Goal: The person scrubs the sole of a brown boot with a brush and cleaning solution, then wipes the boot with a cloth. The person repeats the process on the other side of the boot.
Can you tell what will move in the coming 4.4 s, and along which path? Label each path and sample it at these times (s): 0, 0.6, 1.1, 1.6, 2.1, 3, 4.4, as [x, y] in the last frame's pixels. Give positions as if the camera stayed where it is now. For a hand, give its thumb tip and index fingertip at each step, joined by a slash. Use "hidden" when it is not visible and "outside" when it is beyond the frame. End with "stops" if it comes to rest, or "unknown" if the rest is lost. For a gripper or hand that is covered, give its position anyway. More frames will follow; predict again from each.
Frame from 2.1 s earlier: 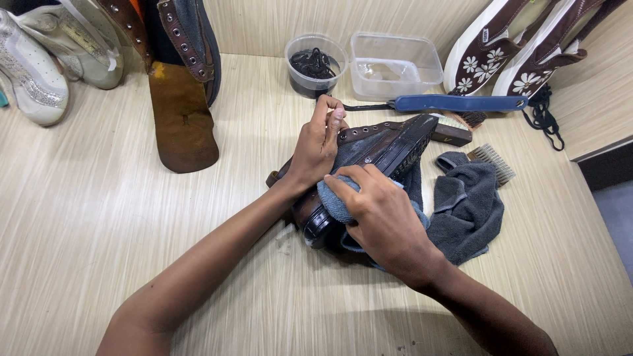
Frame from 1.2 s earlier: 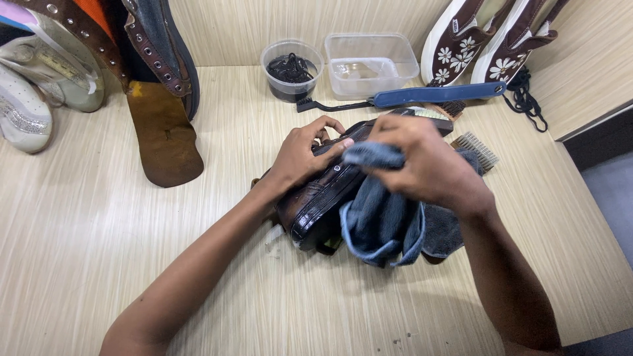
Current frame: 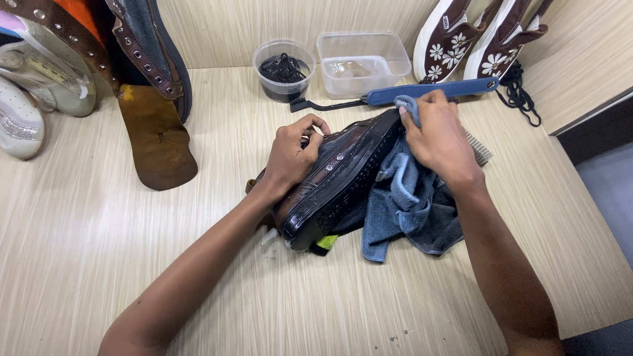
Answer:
brown and denim boot with black sole: [334, 180] [333, 179] [329, 186] [356, 157] [320, 187] [321, 183] [346, 169]
light blue cloth: [398, 193] [402, 199] [389, 206] [377, 205] [379, 184] [377, 183] [343, 234]
left hand: [318, 138]/[329, 135] [317, 138]/[328, 142] [341, 137]/[340, 137] [333, 133]/[341, 143] [335, 135]/[335, 153] [335, 134]/[337, 131] [336, 135]/[329, 136]
right hand: [402, 113]/[411, 110] [362, 211]/[355, 161] [369, 113]/[372, 101] [308, 202]/[312, 175] [386, 73]/[379, 74] [309, 192]/[324, 198] [266, 267]/[263, 257]

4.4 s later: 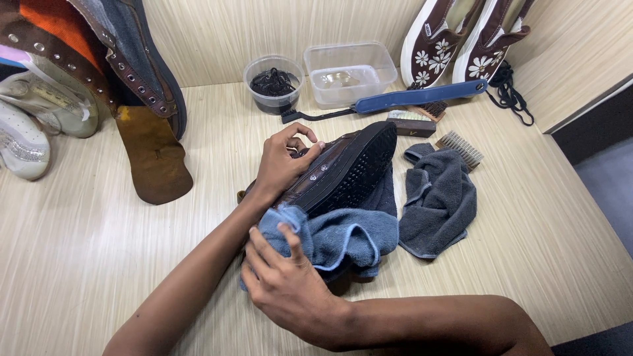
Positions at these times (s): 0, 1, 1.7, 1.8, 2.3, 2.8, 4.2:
brown and denim boot with black sole: [334, 176] [314, 200] [346, 169] [291, 213] [308, 206] [340, 176] [300, 207]
light blue cloth: [331, 240] [367, 208] [360, 206] [343, 201] [362, 200] [354, 218] [348, 216]
right hand: [255, 275]/[253, 265] [350, 128]/[362, 122] [278, 189]/[281, 203] [344, 98]/[335, 128] [353, 120]/[363, 120] [272, 220]/[288, 224] [349, 115]/[339, 119]

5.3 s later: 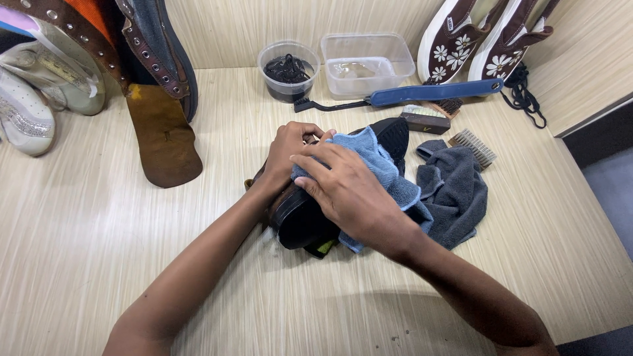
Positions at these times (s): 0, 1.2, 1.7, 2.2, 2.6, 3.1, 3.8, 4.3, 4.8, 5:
brown and denim boot with black sole: [309, 208] [320, 195] [329, 183] [323, 192] [321, 192] [346, 164] [331, 189] [336, 190] [331, 185] [333, 183]
light blue cloth: [381, 176] [390, 186] [394, 198] [402, 182] [385, 196] [385, 200] [393, 214] [367, 190] [395, 222] [395, 229]
right hand: [296, 177]/[287, 159] [343, 149]/[348, 143] [426, 75]/[422, 70] [370, 181]/[349, 149] [352, 130]/[353, 111] [297, 188]/[304, 184] [393, 105]/[383, 120] [298, 199]/[298, 191] [390, 128]/[392, 117] [384, 186]/[384, 186]

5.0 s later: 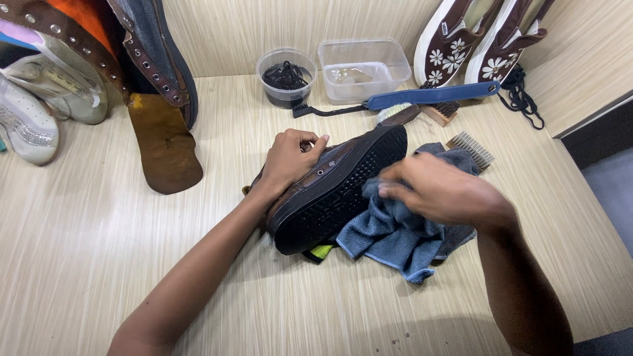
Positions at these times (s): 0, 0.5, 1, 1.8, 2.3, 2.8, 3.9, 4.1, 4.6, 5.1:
brown and denim boot with black sole: [331, 188] [335, 189] [333, 193] [311, 159] [309, 171] [325, 170] [323, 163] [324, 162] [323, 163] [322, 187]
light blue cloth: [394, 232] [411, 235] stops
dark wooden block brush with white bristles: [399, 115] [399, 115] [399, 115] [399, 115] [401, 116] [405, 109] [354, 62] [354, 57] [336, 37] [310, 156]
left hand: [325, 139]/[324, 153] [335, 139]/[329, 151] [334, 135]/[337, 127] [255, 153]/[261, 114] [278, 182]/[258, 163] [301, 175]/[262, 121] [299, 162]/[276, 133] [298, 162]/[277, 134] [302, 158]/[275, 134] [312, 176]/[277, 159]
right hand: [382, 190]/[381, 190] [393, 140]/[383, 117] [398, 155]/[392, 138] [393, 126]/[388, 158] [424, 115]/[415, 110] [396, 120]/[400, 97] [358, 79]/[353, 53] [357, 76]/[355, 46] [346, 56]/[339, 21] [288, 156]/[309, 145]

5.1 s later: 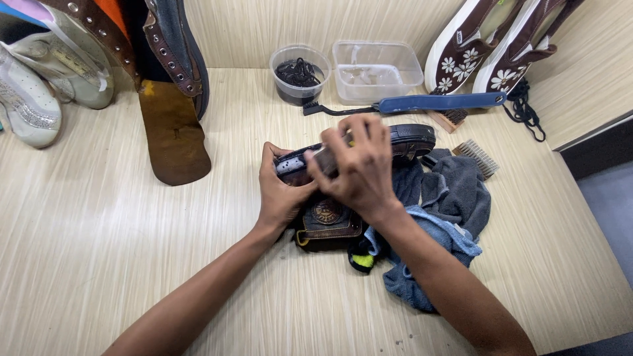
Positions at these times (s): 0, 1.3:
brown and denim boot with black sole: [336, 188] [358, 182]
dark wooden block brush with white bristles: [331, 156] [444, 129]
left hand: [327, 176]/[292, 158] [343, 200]/[334, 161]
right hand: [307, 155]/[329, 145] [439, 112]/[435, 128]

